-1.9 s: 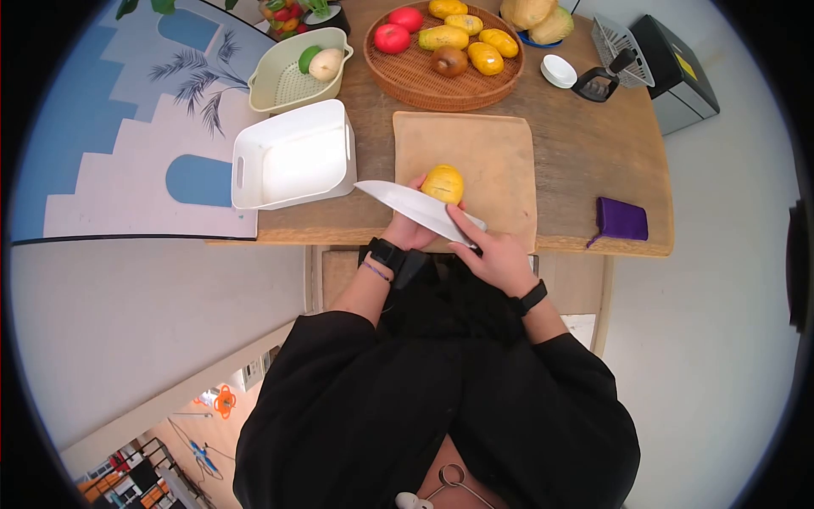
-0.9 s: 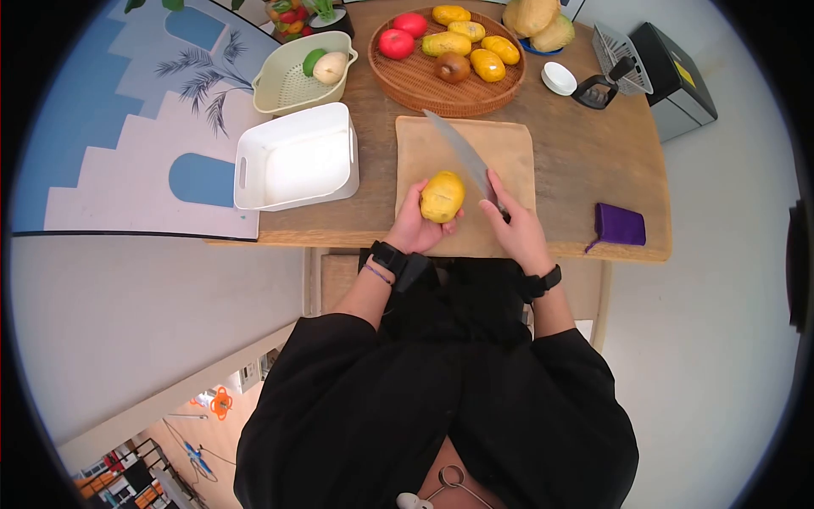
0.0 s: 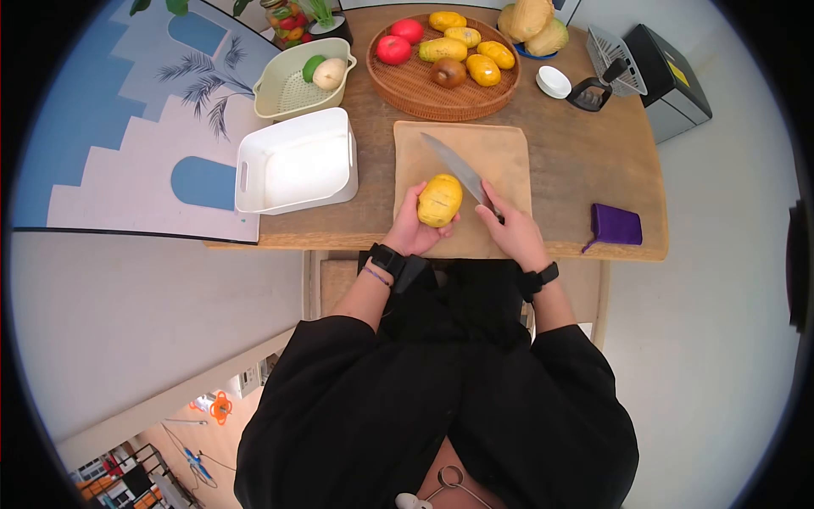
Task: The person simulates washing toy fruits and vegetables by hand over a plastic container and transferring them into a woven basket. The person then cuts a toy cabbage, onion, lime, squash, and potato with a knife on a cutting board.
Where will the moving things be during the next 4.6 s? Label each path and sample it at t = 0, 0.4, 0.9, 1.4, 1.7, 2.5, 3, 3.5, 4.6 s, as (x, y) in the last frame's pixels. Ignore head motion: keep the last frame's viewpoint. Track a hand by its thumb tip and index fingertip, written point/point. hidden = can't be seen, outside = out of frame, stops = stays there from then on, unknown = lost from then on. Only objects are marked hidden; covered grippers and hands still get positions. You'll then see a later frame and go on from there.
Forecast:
kitchen knife: (464, 173) (430, 215) (444, 181) (433, 207) (442, 191) (432, 208) (461, 177) (428, 222) (424, 214)
right hand: (479, 211)/(485, 183) (455, 253)/(455, 216) (465, 222)/(469, 187) (462, 246)/(463, 207) (463, 231)/(467, 194) (461, 244)/(458, 204) (474, 220)/(480, 184) (457, 254)/(453, 217) (455, 245)/(449, 206)

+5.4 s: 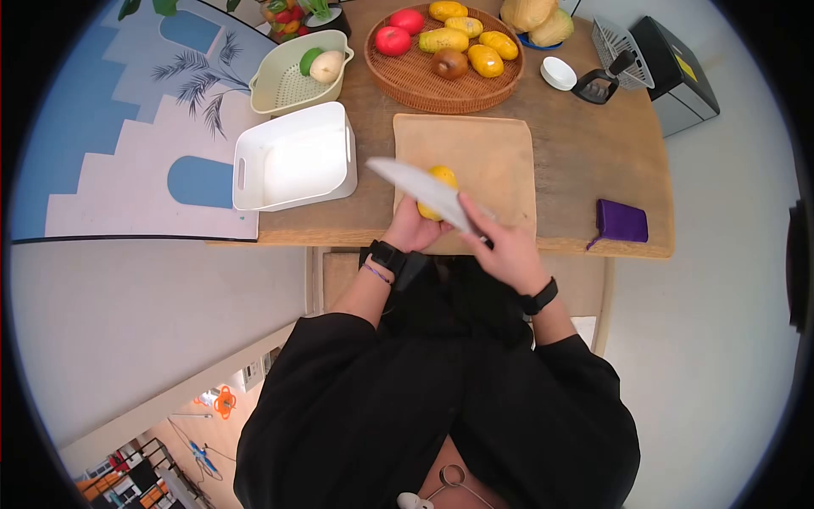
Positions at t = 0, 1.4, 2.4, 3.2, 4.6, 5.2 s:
kitchen knife: (435, 195) (431, 199) (426, 206) (426, 215) (466, 170) (435, 212)
right hand: (468, 232)/(471, 189) (457, 238)/(457, 199) (458, 242)/(452, 202) (455, 250)/(449, 213) (476, 216)/(481, 179) (463, 248)/(460, 210)

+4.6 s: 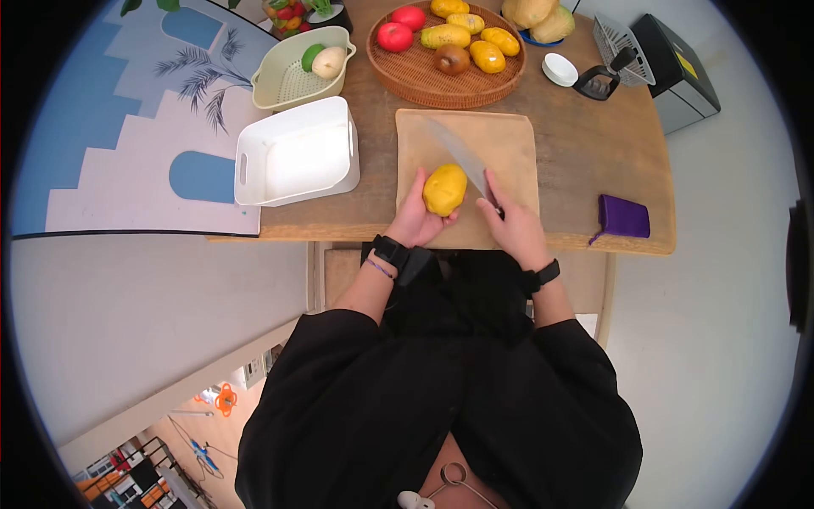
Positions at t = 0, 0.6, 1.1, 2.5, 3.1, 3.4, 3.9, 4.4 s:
kitchen knife: (469, 164) (439, 205) (465, 169) (449, 184) (441, 187) (480, 165) (421, 207) (474, 174)
right hand: (479, 209)/(484, 173) (467, 242)/(463, 203) (480, 217)/(482, 180) (477, 229)/(480, 187) (466, 230)/(465, 192) (490, 210)/(498, 178) (448, 241)/(445, 204) (490, 213)/(496, 178)

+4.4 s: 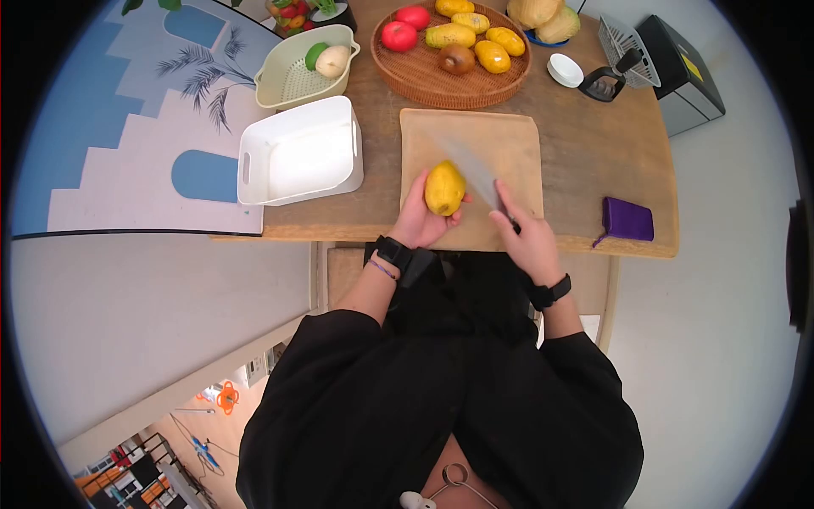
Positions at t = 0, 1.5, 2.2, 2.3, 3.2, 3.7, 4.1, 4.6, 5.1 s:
kitchen knife: (478, 176) (437, 202) (436, 212) (453, 184) (567, 211) (568, 208) (565, 211) (571, 212) (531, 220)
yellow toy potato: (444, 188) (449, 179) (456, 187) (446, 196) (280, 59) (293, 62) (297, 67) (302, 74) (302, 74)
brown pear-shaped toy onion: (457, 59) (457, 59) (457, 59) (457, 59) (457, 59) (457, 59) (457, 59) (467, 58) (479, 190)
left hand: (423, 168)/(455, 175) (426, 170)/(457, 178) (436, 175)/(464, 182) (434, 174)/(461, 181) (296, 69)/(269, 64) (295, 73)/(277, 63) (385, 36)/(372, 21) (478, 74)/(464, 39) (491, 216)/(481, 159)
right hand: (494, 215)/(500, 180) (465, 234)/(462, 198) (466, 244)/(462, 208) (479, 227)/(482, 193) (567, 245)/(579, 224) (566, 242)/(581, 220) (563, 248)/(580, 224) (563, 253)/(585, 227) (540, 263)/(557, 226)

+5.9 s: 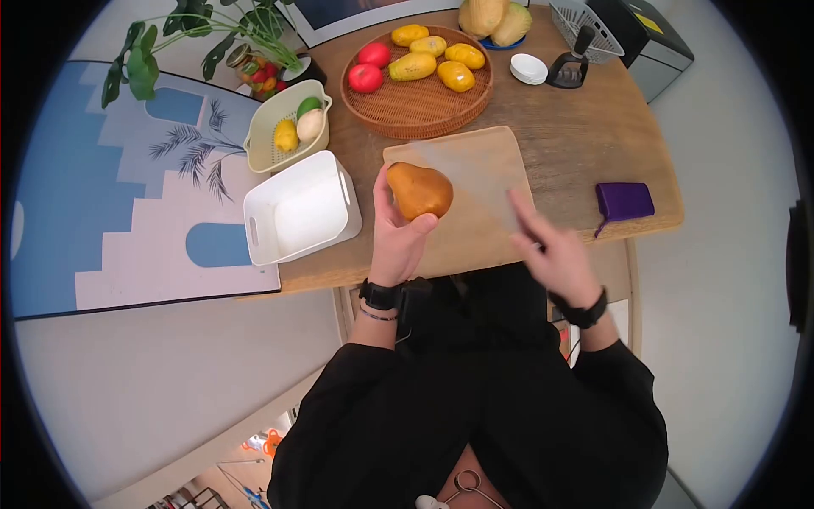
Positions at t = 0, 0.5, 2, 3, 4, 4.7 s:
kitchen knife: (490, 191) (449, 237) (468, 249) (467, 251) (470, 244) (435, 244)
brown pear-shaped toy onion: (421, 191) (398, 195) (396, 225) (399, 227) (405, 226) (416, 214)
left hand: (431, 214)/(405, 169) (362, 203)/(401, 181) (364, 215)/(391, 203) (375, 216)/(400, 201) (377, 211)/(412, 209) (384, 210)/(420, 204)
right hand: (516, 238)/(519, 188) (479, 278)/(477, 233) (500, 282)/(495, 242) (502, 281)/(496, 241) (510, 269)/(497, 236) (470, 273)/(463, 234)

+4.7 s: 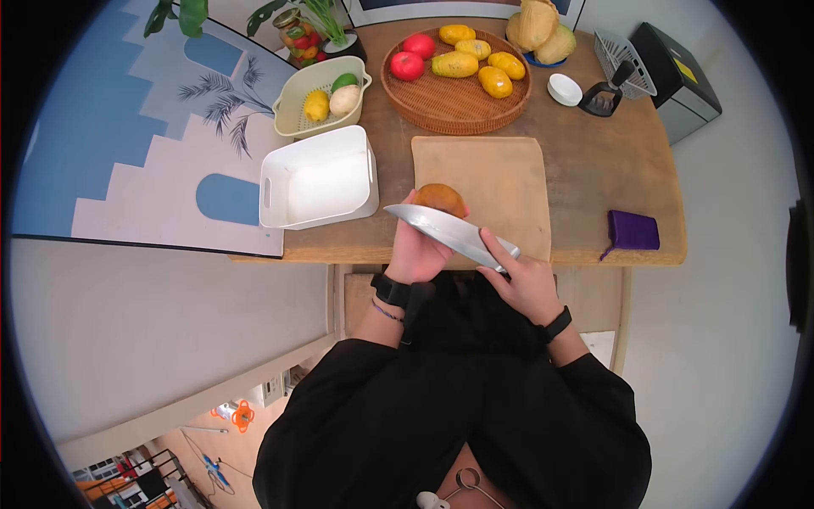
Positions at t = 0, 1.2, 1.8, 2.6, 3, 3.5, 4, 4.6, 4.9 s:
kitchen knife: (455, 234) (437, 238) (437, 242) (443, 244) (439, 250) (440, 253) (444, 249) (443, 252) (443, 258)
brown pear-shaped toy onion: (440, 202) (452, 214) (455, 213) (458, 219) (454, 224) (458, 227) stops
left hand: (411, 192)/(447, 193) (425, 200)/(470, 207) (428, 196)/(472, 205) (434, 202)/(469, 202) (433, 204)/(472, 210) (433, 209)/(464, 223) (431, 211)/(463, 222) (436, 210)/(463, 221) (434, 210)/(462, 229)
right hand: (483, 269)/(485, 229) (476, 263)/(463, 227) (481, 266)/(466, 229) (485, 269)/(471, 232) (480, 273)/(467, 236) stops

